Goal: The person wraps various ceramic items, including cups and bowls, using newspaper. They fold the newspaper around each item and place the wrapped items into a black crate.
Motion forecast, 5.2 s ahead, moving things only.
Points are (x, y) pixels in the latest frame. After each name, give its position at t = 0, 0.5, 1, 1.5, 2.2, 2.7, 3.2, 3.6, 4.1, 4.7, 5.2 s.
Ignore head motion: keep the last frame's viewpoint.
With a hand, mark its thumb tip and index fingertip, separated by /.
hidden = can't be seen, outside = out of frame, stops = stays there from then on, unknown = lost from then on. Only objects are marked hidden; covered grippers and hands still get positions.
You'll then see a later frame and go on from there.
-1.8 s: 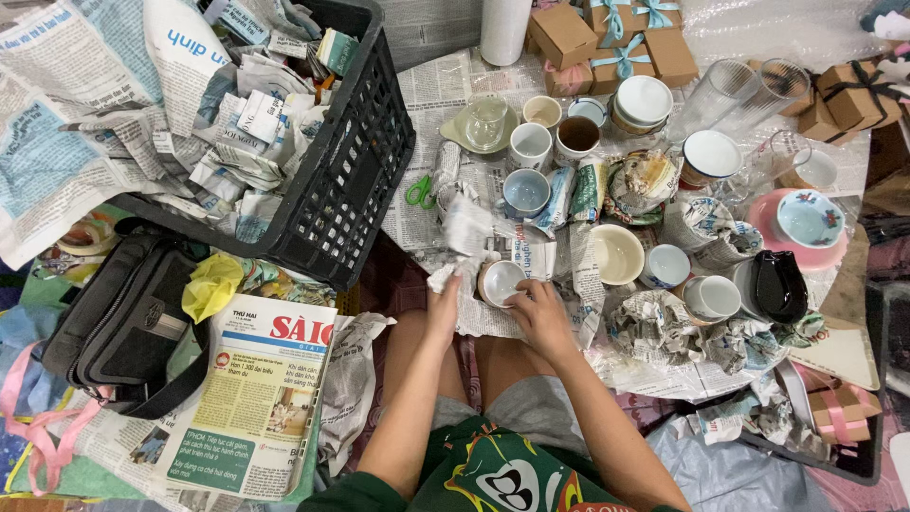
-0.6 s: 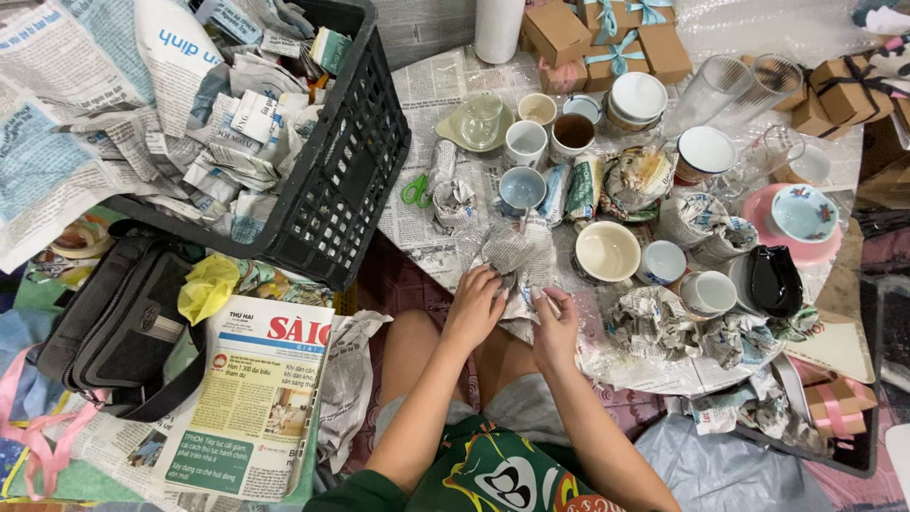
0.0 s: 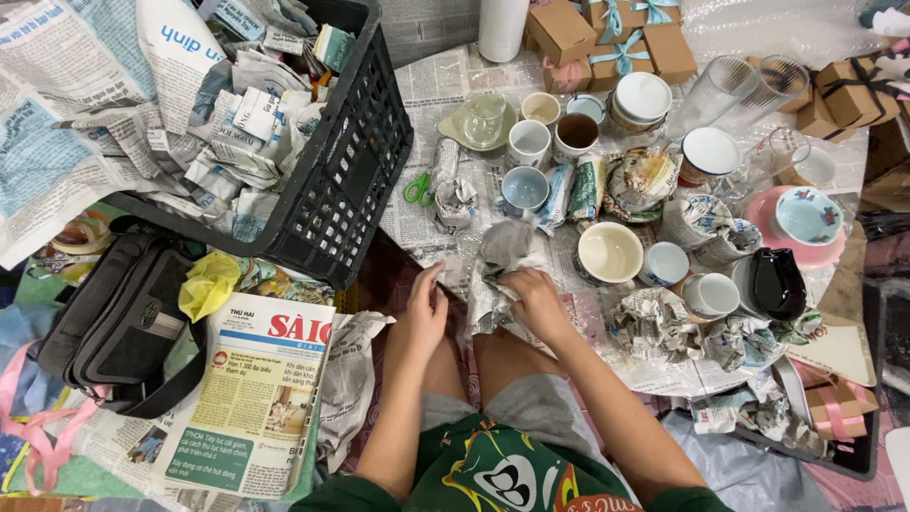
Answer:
left hand: (447, 296)/(445, 268) (482, 300)/(493, 285) (485, 272)/(478, 257) (487, 301)/(483, 280) (490, 283)/(496, 255) (491, 275)/(496, 251) (490, 278)/(499, 242) (490, 278)/(496, 259) (498, 272)/(493, 269) (497, 271)/(494, 252) (497, 266)/(503, 249)
right hand: (512, 300)/(503, 283) (513, 288)/(503, 280) (501, 319)/(490, 293) (498, 292)/(497, 277) (504, 296)/(505, 283) (534, 272)/(528, 269) (511, 272)/(521, 257) (510, 280)/(512, 267) (507, 285)/(511, 275) (505, 296)/(505, 282) (506, 283)/(508, 276)

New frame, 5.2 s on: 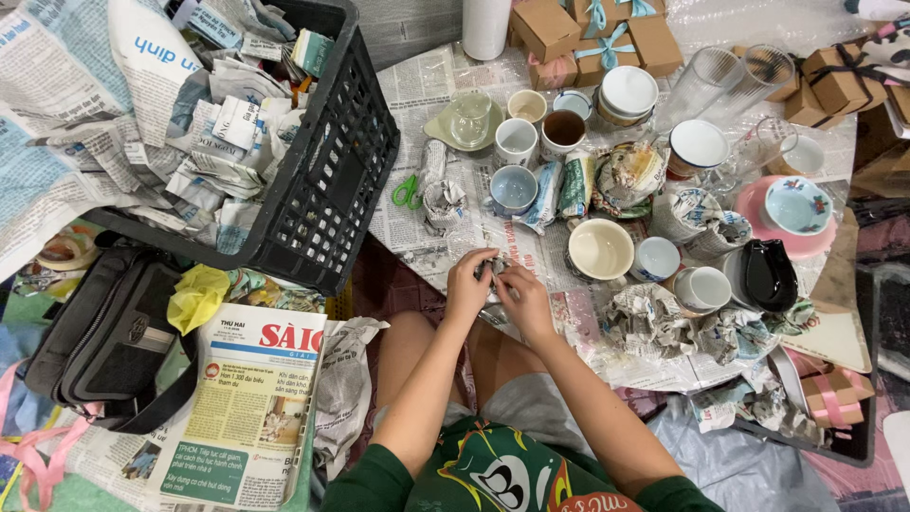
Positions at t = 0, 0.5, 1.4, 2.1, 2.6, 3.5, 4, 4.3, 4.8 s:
left hand: (488, 266)/(493, 249) (486, 260)/(488, 246) (483, 277)/(475, 246) (485, 273)/(487, 251) (486, 274)/(498, 255) (506, 281)/(499, 251) (494, 280)/(480, 245) (473, 264)/(469, 249) (482, 272)/(473, 249)
right hand: (498, 283)/(500, 276) (503, 270)/(501, 262) (498, 266)/(507, 254) (496, 308)/(492, 284) (487, 309)/(518, 240) (488, 307)/(513, 246) (487, 306)/(500, 253) (478, 306)/(491, 274) (482, 306)/(495, 269)

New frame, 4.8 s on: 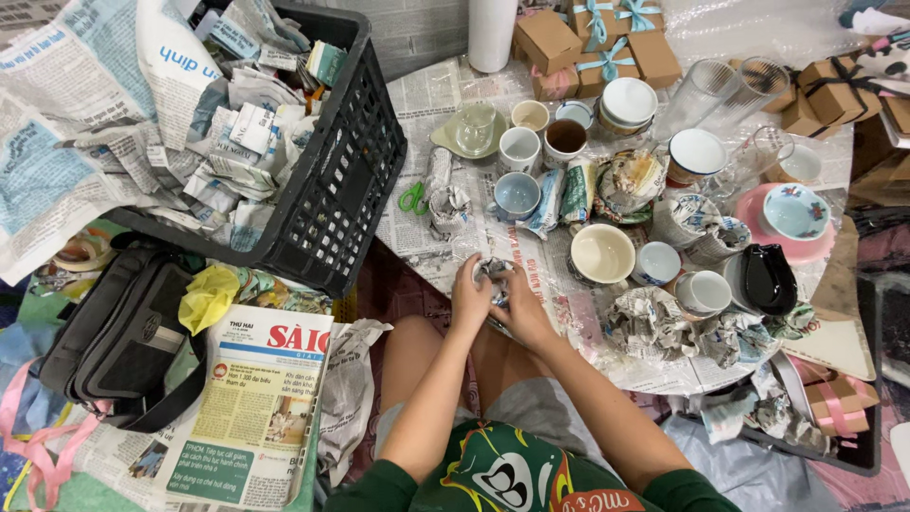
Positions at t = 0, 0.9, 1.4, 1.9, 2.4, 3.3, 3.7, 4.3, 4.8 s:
grey printed newspaper sheet: (495, 279) (555, 288) (590, 285) (563, 278) (551, 295) (731, 336) (653, 314) (662, 315) (646, 318)
left hand: (486, 275)/(477, 252) (517, 269)/(535, 264) (535, 274)/(559, 269) (502, 272)/(531, 267) (494, 291)/(530, 284) (618, 320)/(629, 314) (609, 295)/(610, 278) (619, 305)/(615, 291) (606, 310)/(587, 296)
right hand: (486, 309)/(499, 272) (532, 310)/(564, 260) (554, 300)/(592, 254) (546, 290)/(547, 281) (518, 322)/(557, 264) (670, 347)/(716, 312) (615, 328)/(654, 292) (631, 335)/(669, 300) (661, 340)/(666, 326)

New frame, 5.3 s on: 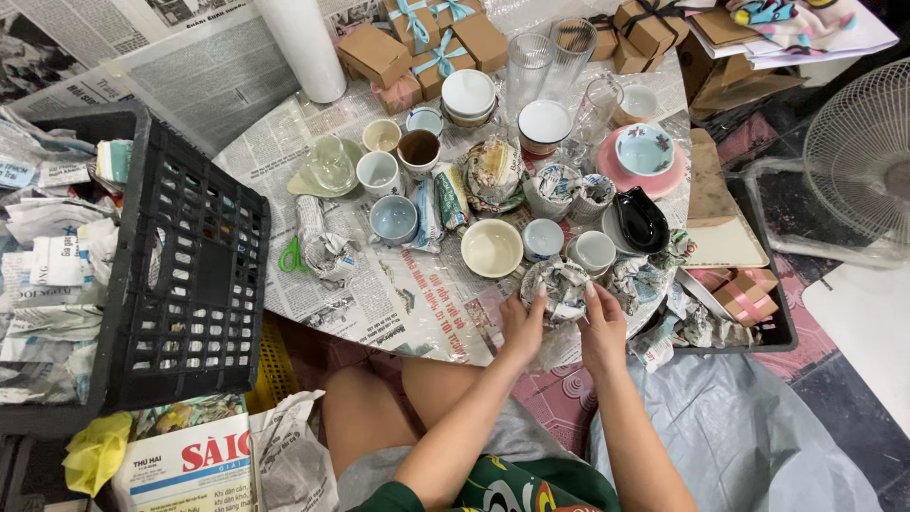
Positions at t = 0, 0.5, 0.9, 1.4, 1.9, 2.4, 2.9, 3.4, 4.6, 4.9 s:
grey printed newspaper sheet: (556, 289) (534, 294) stops
newspaper sheet with green panel: (112, 161) (112, 161) (112, 161) (112, 161) (79, 174) hidden hidden hidden (102, 223) (135, 236)
crumpled newspaper scraps: (51, 272) (51, 272) (51, 272) (51, 272) (51, 272) (51, 272) (51, 272) (51, 272) (18, 272) outside
left hand: (543, 291)/(518, 288) (486, 267)/(482, 284) (453, 272)/(446, 274) (236, 323)/(236, 305) (75, 308)/(67, 291) (92, 292)/(102, 281) (111, 287)/(104, 280) (111, 281)/(104, 279) (47, 285)/outside (80, 311)/outside
right hand: (593, 293)/(590, 285) (605, 295)/(619, 286) (528, 297)/(539, 281) (362, 300)/(354, 273) (93, 186)/(62, 140) (153, 183)/(117, 139) (118, 193)/(130, 153) (126, 236)/(130, 191) (128, 217)/(125, 216) (193, 239)/(186, 231)

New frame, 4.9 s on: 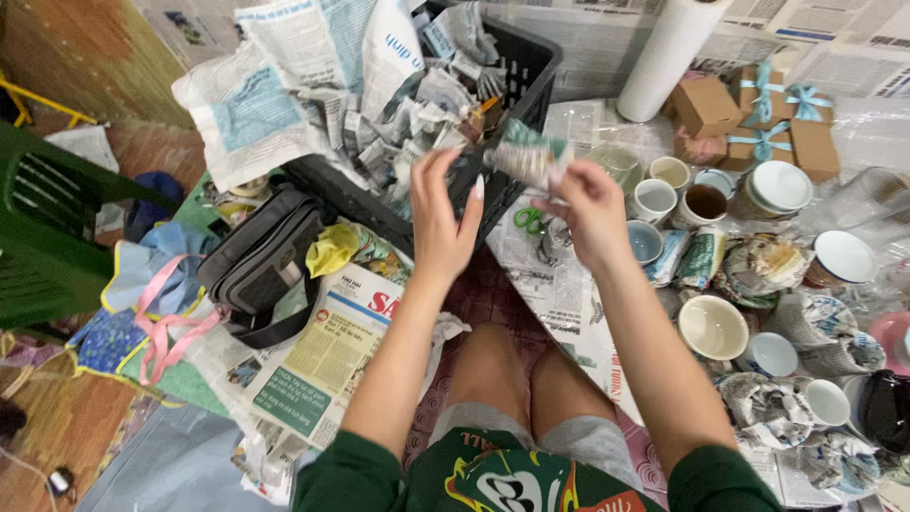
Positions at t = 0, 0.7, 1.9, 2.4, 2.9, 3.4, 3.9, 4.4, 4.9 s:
newspaper sheet with green panel: (528, 154) (651, 322) (612, 326) (622, 346) (606, 328) (596, 324) (591, 338) (597, 333) (587, 335)
left hand: (479, 184)/(452, 147) (613, 337)/(619, 319) (556, 305)/(566, 298) (550, 304)/(565, 291) (499, 286)/(506, 288) (498, 312)/(496, 310) (501, 325)/(498, 324) (544, 315)/(518, 293) (525, 307)/(514, 310)
right hand: (556, 180)/(552, 170) (664, 346)/(659, 355) (634, 361)/(651, 353) (629, 387)/(636, 360) (670, 361)/(666, 344) (656, 372)/(673, 365) (619, 373)/(618, 361) (581, 342)/(604, 306) (581, 344)/(605, 308)

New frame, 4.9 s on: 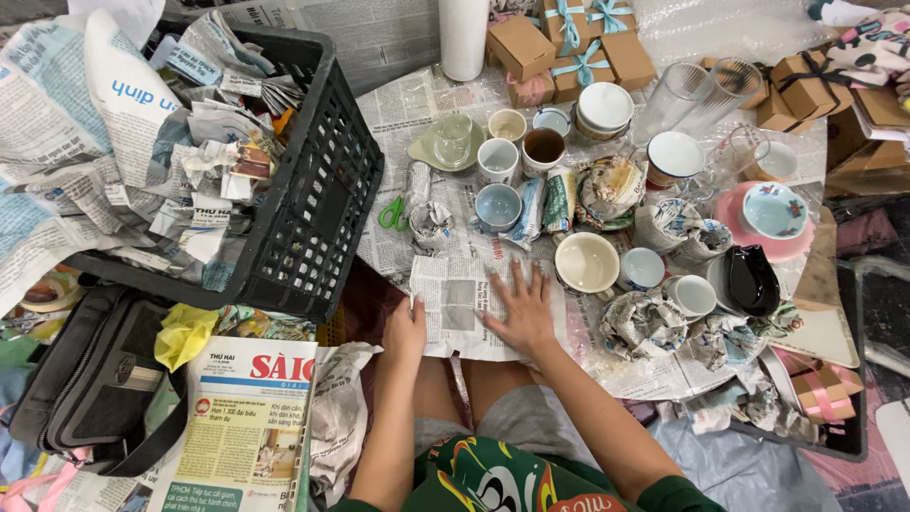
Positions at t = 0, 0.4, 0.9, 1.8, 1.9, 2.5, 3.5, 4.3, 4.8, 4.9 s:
newspaper sheet with green panel: (481, 306) (479, 305) (490, 306) (494, 308) (497, 307) (482, 313) (509, 302) (516, 299) (507, 294) (508, 294)
tall white ceramic cup: (691, 296) (691, 296) (686, 293) (721, 264) (705, 255) (510, 309) hidden hidden hidden hidden
left hand: (420, 298)/(414, 303) (420, 298)/(415, 305) (420, 300)/(414, 300) (424, 299)/(419, 301) (425, 298)/(419, 299) (428, 304)/(419, 306) (478, 287)/(495, 294) (506, 314)/(477, 295) (497, 311)/(475, 304) (494, 314)/(475, 302)
right hand: (481, 314)/(494, 271) (496, 303)/(502, 265) (686, 272)/(709, 256) (709, 281)/(756, 241) (687, 281)/(738, 236) (507, 307)/(519, 268) (537, 290)/(518, 285) (528, 311)/(553, 299) (513, 326)/(531, 296) (515, 326)/(527, 298)

